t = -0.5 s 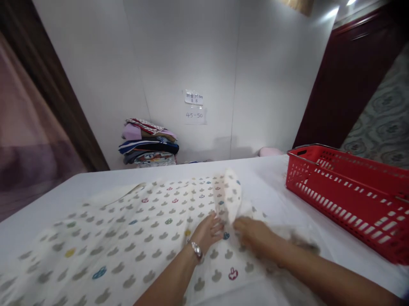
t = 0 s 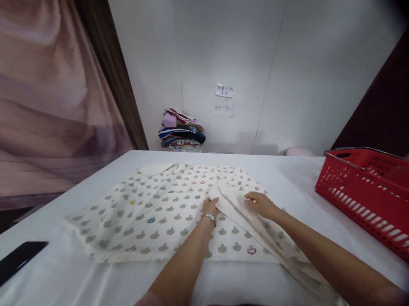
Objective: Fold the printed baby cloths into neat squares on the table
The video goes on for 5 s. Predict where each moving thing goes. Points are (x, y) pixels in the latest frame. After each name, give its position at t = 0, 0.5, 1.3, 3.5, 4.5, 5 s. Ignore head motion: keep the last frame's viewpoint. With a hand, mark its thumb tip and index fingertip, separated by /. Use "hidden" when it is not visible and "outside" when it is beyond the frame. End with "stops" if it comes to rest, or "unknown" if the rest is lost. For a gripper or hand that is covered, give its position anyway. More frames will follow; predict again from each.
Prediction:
cream mushroom-print baby cloth: (189, 214) (186, 215) (187, 212) (209, 220) stops
left hand: (220, 197)/(215, 193) (214, 193)/(215, 196) (221, 193)/(222, 196) (214, 199)/(217, 201) (210, 202)/(213, 201) (209, 206)/(215, 204)
right hand: (246, 202)/(245, 202) (227, 185)/(226, 185) (238, 187)/(236, 188) unknown

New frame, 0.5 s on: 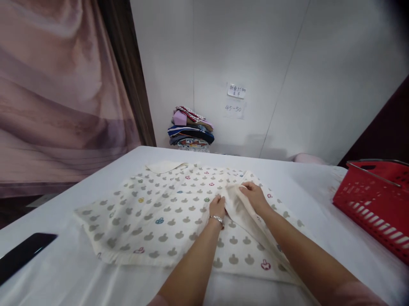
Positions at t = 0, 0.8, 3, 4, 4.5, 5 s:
cream mushroom-print baby cloth: (195, 218) (199, 216) (219, 225) (219, 228) (220, 227) (223, 225)
left hand: (225, 197)/(225, 199) (235, 198)/(235, 201) (225, 203)/(228, 205) (221, 205)/(224, 205) (220, 210)/(225, 208) (217, 202)/(221, 202)
right hand: (240, 189)/(238, 189) (254, 193)/(251, 194) unknown

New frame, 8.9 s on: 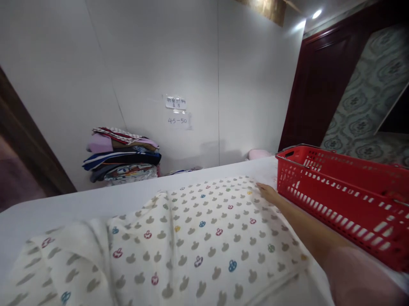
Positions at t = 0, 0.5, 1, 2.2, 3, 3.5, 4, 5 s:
cream mushroom-print baby cloth: (179, 242) (182, 240) (205, 251) (200, 260) (202, 259) (193, 262) (187, 264) (183, 271)
right hand: (260, 188)/(255, 185) (250, 186)/(251, 182) (231, 220)/(228, 213) outside outside outside outside outside

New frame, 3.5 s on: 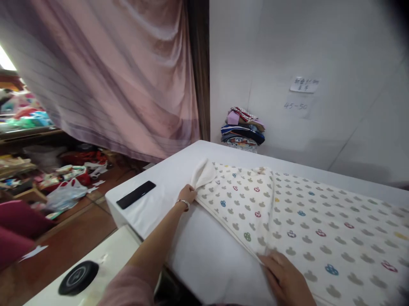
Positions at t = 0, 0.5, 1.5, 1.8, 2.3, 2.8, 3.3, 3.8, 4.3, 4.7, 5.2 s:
cream mushroom-print baby cloth: (291, 221) (288, 217) (286, 218) (288, 223) (271, 219) (256, 204) (246, 203) (247, 200) (241, 195) (235, 192) (234, 191)
left hand: (195, 191)/(195, 189) (202, 202)/(206, 203) (194, 202)/(203, 203) (194, 193)/(198, 196) (183, 199)/(186, 204) (182, 199)/(187, 200) (180, 200)/(185, 201) (178, 189)/(175, 180) (181, 174)/(182, 182) (184, 175)/(184, 180) (171, 174)/(173, 176)
right hand: (265, 268)/(258, 259) (264, 270)/(259, 259) (263, 270)/(259, 259) (266, 267)/(259, 258) (262, 271)/(257, 271) (231, 242)/(224, 238) (191, 209)/(190, 208) (185, 202)/(183, 198) (180, 188)/(182, 189) (187, 181)/(185, 184) (186, 174)/(189, 175)

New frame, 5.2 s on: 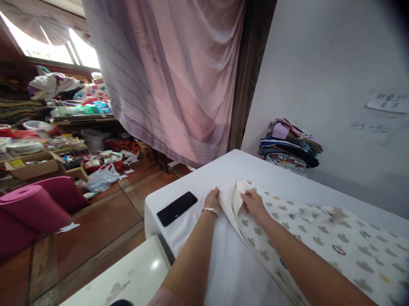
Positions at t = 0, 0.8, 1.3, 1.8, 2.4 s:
cream mushroom-print baby cloth: (326, 245) (316, 238) (318, 239) (307, 254) (344, 274)
left hand: (219, 187)/(221, 191) (219, 191)/(217, 184) (220, 191)/(215, 185) (216, 196)/(216, 187) (214, 197)/(217, 193)
right hand: (240, 194)/(243, 195) (221, 195)/(220, 195) (226, 203)/(218, 202) (264, 193)/(263, 190) (271, 227)/(268, 231)

